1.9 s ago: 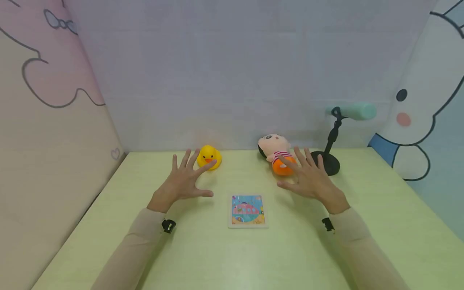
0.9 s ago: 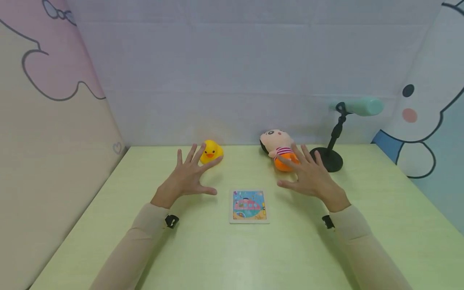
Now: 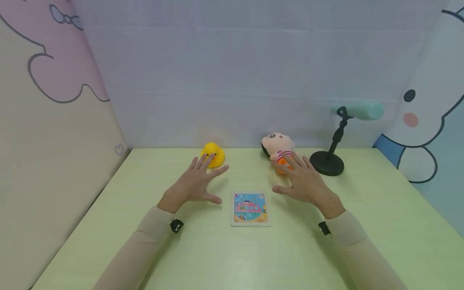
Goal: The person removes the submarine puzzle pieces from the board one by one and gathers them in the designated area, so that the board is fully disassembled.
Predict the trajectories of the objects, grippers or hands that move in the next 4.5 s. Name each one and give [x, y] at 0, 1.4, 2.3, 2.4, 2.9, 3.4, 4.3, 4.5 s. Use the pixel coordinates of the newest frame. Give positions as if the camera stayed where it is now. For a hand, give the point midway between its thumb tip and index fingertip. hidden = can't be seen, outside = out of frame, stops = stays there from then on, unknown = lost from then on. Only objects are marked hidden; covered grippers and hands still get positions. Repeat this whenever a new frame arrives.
left hand: [223, 185] [228, 197] [236, 201] [237, 202] [236, 203] stops
right hand: [272, 175] [257, 192] [240, 199] [239, 199] stops

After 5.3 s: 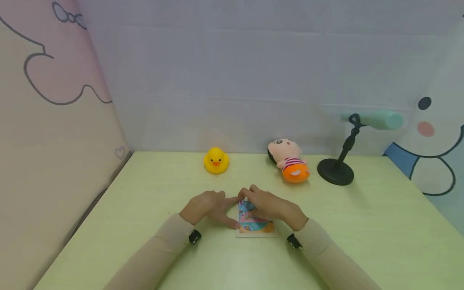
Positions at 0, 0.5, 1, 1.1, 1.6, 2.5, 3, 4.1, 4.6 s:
blue and purple corner puzzle piece: [244, 206] [245, 206] [244, 205] [246, 205] [261, 203] [288, 208] [288, 208] [287, 212] [287, 212]
right hand: [242, 209] [242, 210] [244, 201] [245, 200] [261, 198] [287, 202] [286, 202] [275, 199] [265, 201]

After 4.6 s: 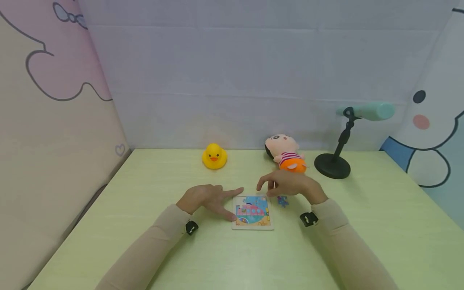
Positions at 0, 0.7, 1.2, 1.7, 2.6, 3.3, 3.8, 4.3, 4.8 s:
blue edge puzzle piece with dark mark: [251, 200] [251, 200] [251, 200] [250, 200] [250, 200] [251, 199] [257, 198] [266, 197] [281, 196]
right hand: [262, 194] [250, 203] [248, 205] [246, 204] [246, 203] [249, 197] [256, 195] [265, 193] [277, 192]

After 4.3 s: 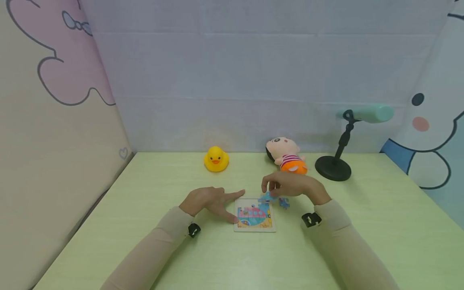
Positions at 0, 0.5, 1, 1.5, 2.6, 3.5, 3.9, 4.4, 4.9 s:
blue edge puzzle piece with dark mark: [268, 198] [282, 197] [292, 200] [300, 202] stops
right hand: [266, 195] [278, 193] [289, 196] [295, 199] [297, 200] [293, 198] [290, 196] [282, 195] [274, 198]

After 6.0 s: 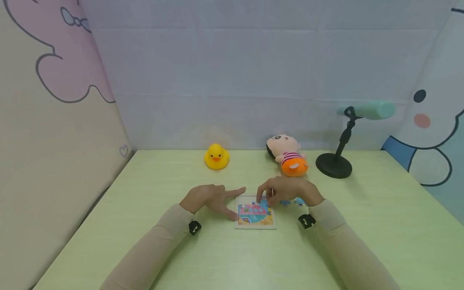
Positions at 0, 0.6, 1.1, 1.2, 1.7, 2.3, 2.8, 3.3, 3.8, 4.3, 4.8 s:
light blue corner puzzle piece: [264, 201] [263, 202] [263, 201] [263, 201] [264, 200] [267, 199] [271, 198] [282, 195] [297, 191] [307, 191] [315, 198]
right hand: [262, 203] [261, 205] [262, 204] [262, 204] [262, 201] [265, 196] [269, 195] [280, 191] [293, 187] [304, 186] [312, 194]

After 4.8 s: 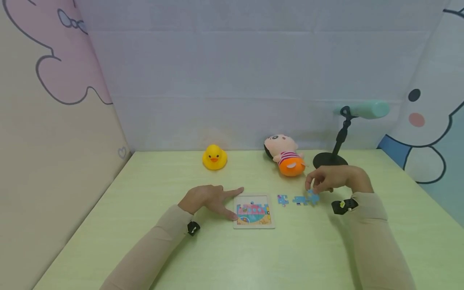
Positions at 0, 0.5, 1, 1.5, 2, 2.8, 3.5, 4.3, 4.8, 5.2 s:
right hand: [310, 193] [313, 196] [312, 196] [309, 192] [302, 185] [276, 180] [260, 192] [249, 206] [246, 211] [243, 213]

